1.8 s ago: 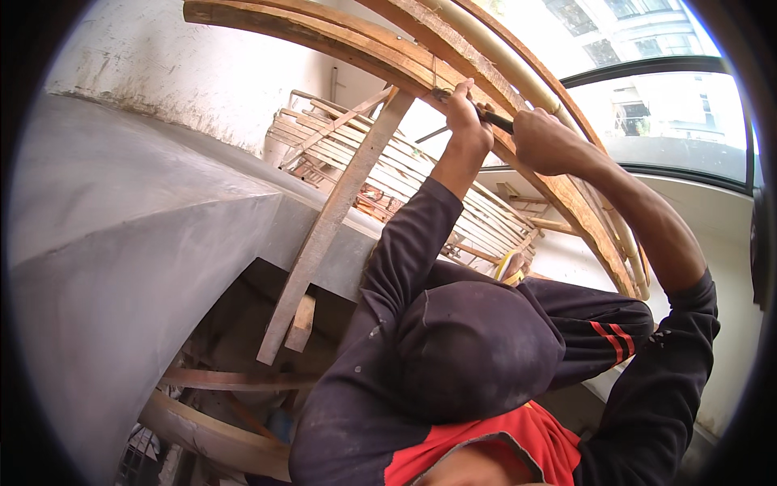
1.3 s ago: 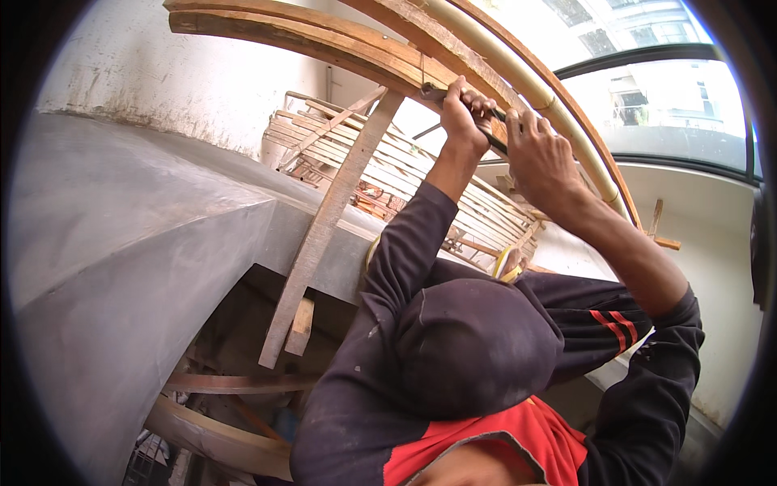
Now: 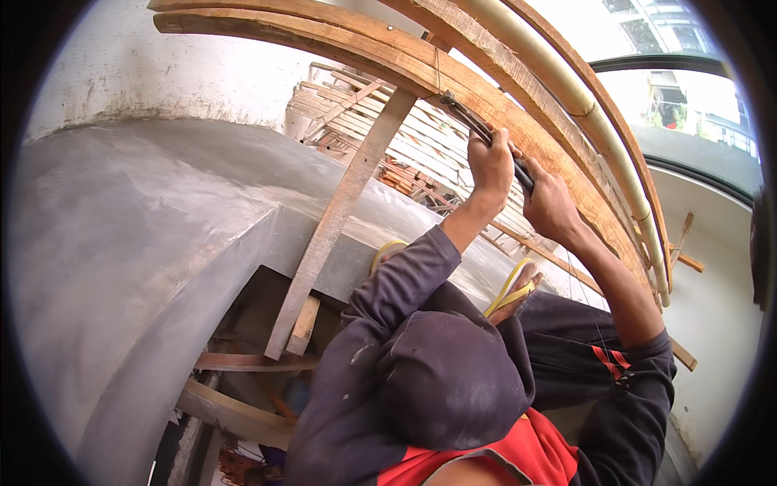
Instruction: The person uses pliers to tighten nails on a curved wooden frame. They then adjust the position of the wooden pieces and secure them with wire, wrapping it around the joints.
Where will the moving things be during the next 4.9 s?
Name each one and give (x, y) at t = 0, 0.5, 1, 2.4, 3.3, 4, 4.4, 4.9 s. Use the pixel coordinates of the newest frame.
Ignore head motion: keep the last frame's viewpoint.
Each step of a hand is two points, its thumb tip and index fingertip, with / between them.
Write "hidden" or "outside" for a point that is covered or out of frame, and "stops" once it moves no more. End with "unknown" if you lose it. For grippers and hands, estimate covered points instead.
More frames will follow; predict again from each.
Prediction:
black-handled pincer pliers: (490, 140) (486, 163) (491, 153) (488, 161) (481, 146) (480, 150) (480, 162) (496, 148)
left hand: (503, 131)/(502, 132) (467, 106)/(477, 134) (482, 103)/(482, 125) (481, 101)/(465, 124) (504, 137)/(495, 141) (503, 137)/(491, 139) (460, 109)/(484, 122) (491, 101)/(491, 120)
right hand: (529, 190)/(524, 172) (497, 214)/(492, 219) (519, 198)/(529, 180) (493, 208)/(503, 201) (506, 200)/(506, 179) (506, 196)/(507, 176) (494, 221)/(488, 215) (508, 207)/(536, 159)

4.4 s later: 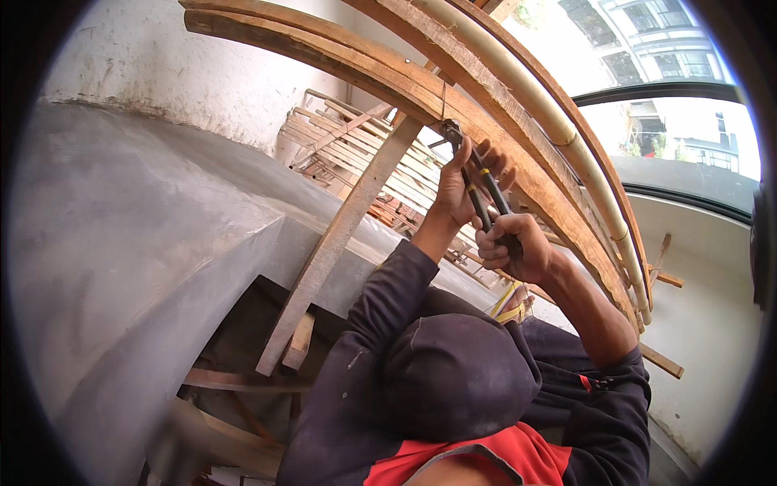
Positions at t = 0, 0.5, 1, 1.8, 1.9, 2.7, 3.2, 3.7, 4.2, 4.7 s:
black-handled pincer pliers: (480, 185) (492, 174) (487, 174) (484, 184) (484, 185) (491, 164) (491, 158) (493, 155) (491, 162) (489, 163)
left hand: (465, 138)/(484, 150) (489, 133)/(488, 149) (493, 144)/(492, 159) (459, 127)/(472, 147) (453, 125)/(463, 148) (493, 129)/(492, 145) (490, 128)/(491, 137) (492, 132)/(495, 135) (488, 143)/(490, 149) (491, 151)/(493, 154)
right hand: (492, 236)/(486, 231) (502, 226)/(526, 184) (518, 223)/(518, 194) (491, 226)/(492, 226) (490, 225)/(490, 226) (518, 212)/(530, 199) (536, 208)/(533, 170) (539, 191)/(508, 144) (528, 202)/(503, 157) (533, 205)/(505, 164)

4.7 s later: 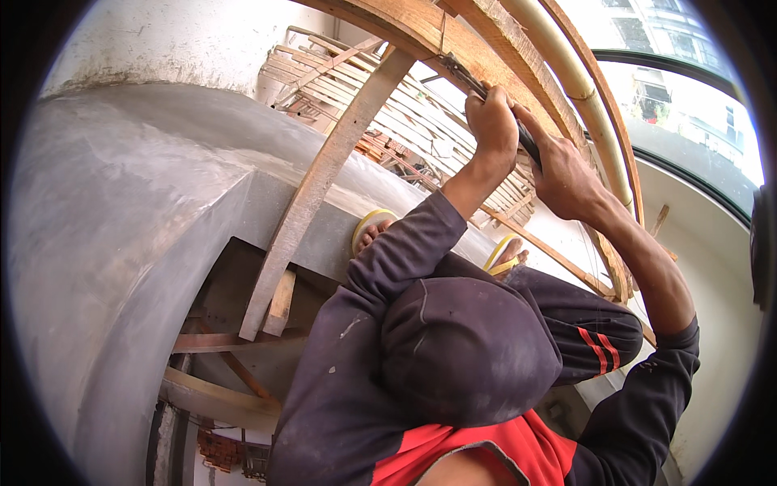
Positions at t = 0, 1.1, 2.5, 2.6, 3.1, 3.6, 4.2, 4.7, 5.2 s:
black-handled pincer pliers: (495, 107) (490, 129) (498, 117) (495, 116) (503, 129) (497, 108) (503, 140) (486, 33) (453, 96)
length of thin tie wire: hidden hidden hidden hidden hidden hidden hidden (520, 180) (552, 198)
left hand: (499, 93)/(501, 97) (465, 68)/(477, 91) (505, 101)/(511, 114) (501, 95)/(506, 111) (483, 63)/(493, 88) (489, 66)/(495, 84) (487, 78)/(528, 105) outside (394, 44)/(446, 48)
right hand: (546, 162)/(516, 111) (494, 175)/(517, 130) (526, 168)/(527, 149) (518, 166)/(522, 151) (517, 171)/(528, 168) (534, 165)/(537, 151) (517, 217)/(511, 182) (577, 221)/(551, 206) (594, 229)/(578, 219)

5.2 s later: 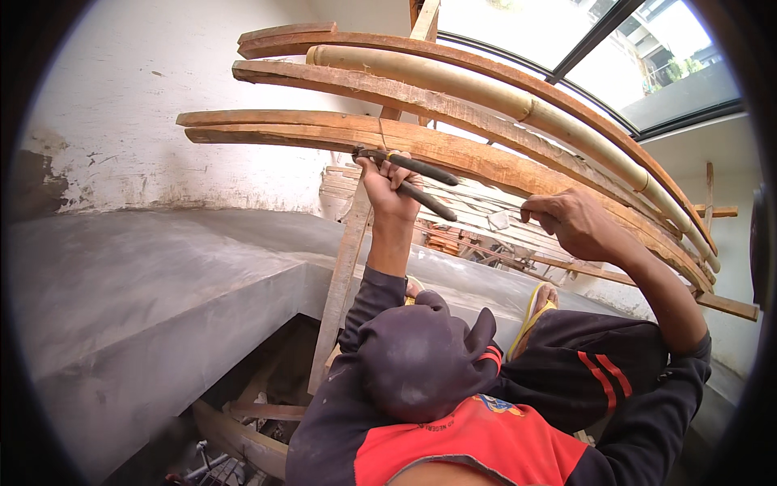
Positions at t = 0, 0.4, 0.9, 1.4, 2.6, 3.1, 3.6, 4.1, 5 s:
black-handled pincer pliers: (404, 175) (434, 192) (440, 211) (433, 230) (310, 282) (311, 287) (311, 291) (295, 304) (328, 285)
length of thin tie wire: (492, 213) (494, 227) (483, 254) hidden hidden hidden hidden hidden hidden
left hand: (358, 157)/(377, 148) (368, 167)/(407, 160) (386, 198)/(412, 191) (414, 209)/(423, 214) (311, 293)/(306, 286) (313, 301)/(308, 293) (316, 304)/(306, 295) (303, 311)/(295, 301) (413, 206)/(422, 190)
right hand: (546, 219)/(530, 218) (535, 259)/(519, 238) (528, 274)/(515, 265) (586, 182)/(564, 174) (583, 178)/(569, 177) (591, 184)/(575, 183) (615, 187)/(598, 180) (629, 215)/(615, 206) (582, 211)/(564, 199)

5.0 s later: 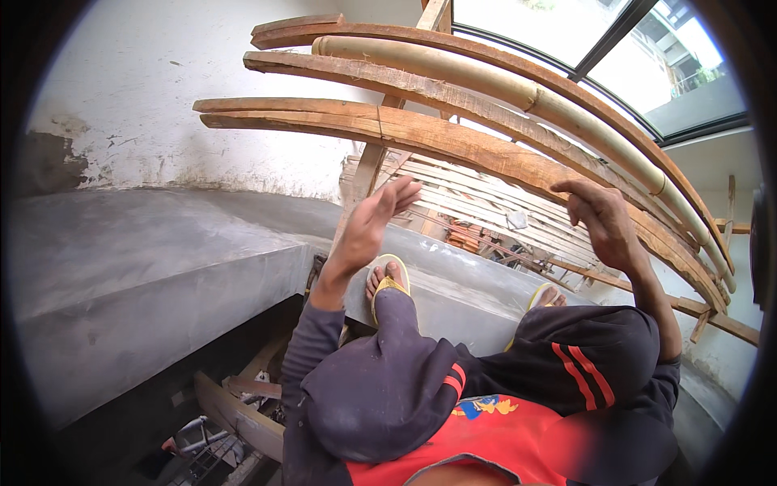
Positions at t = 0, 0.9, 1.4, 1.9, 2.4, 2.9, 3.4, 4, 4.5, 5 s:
length of thin tie wire: hidden (451, 132) (422, 148) (439, 170) (479, 140) (441, 205) (441, 198) (462, 203) (425, 243) (468, 154)
left hand: (389, 190)/(407, 176) (399, 64)/(423, 55) (380, 106)/(390, 98) (347, 109)/(363, 98) (376, 107)/(389, 95) (375, 110)/(380, 102) (368, 139)/(371, 134) (390, 120)/(400, 113) (372, 126)/(373, 117) (393, 132)/(398, 126)
right hand: (577, 203)/(558, 188) (469, 166)/(463, 152) (470, 173)/(453, 157) (534, 199)/(513, 189) (556, 158)/(545, 149) (504, 271)/(492, 270) (521, 215)/(498, 209) (522, 242)/(518, 242) (487, 289)/(463, 291) (559, 145)/(531, 134)

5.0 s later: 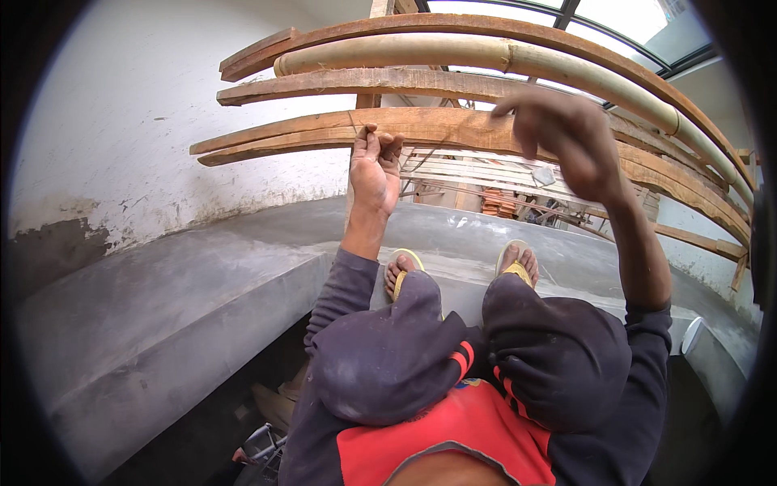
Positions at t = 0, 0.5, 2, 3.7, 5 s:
length of thin tie wire: (439, 143) (440, 116) hidden hidden hidden
reddish-brown wooden beam: (516, 28) (516, 28) (516, 28) (493, 3) (531, 8)
bamboo pole: (507, 55) (507, 55) (507, 55) (507, 55) (513, 28)
left hand: (369, 134)/(373, 126) (334, 61)/(356, 60) (338, 92)/(333, 70) (347, 95)/(328, 73) (348, 94)/(331, 72)
right hand: (525, 116)/(488, 112) (494, 186)/(489, 154) (530, 87)/(518, 80) (466, 5)/outside (589, 63)/(583, 30)

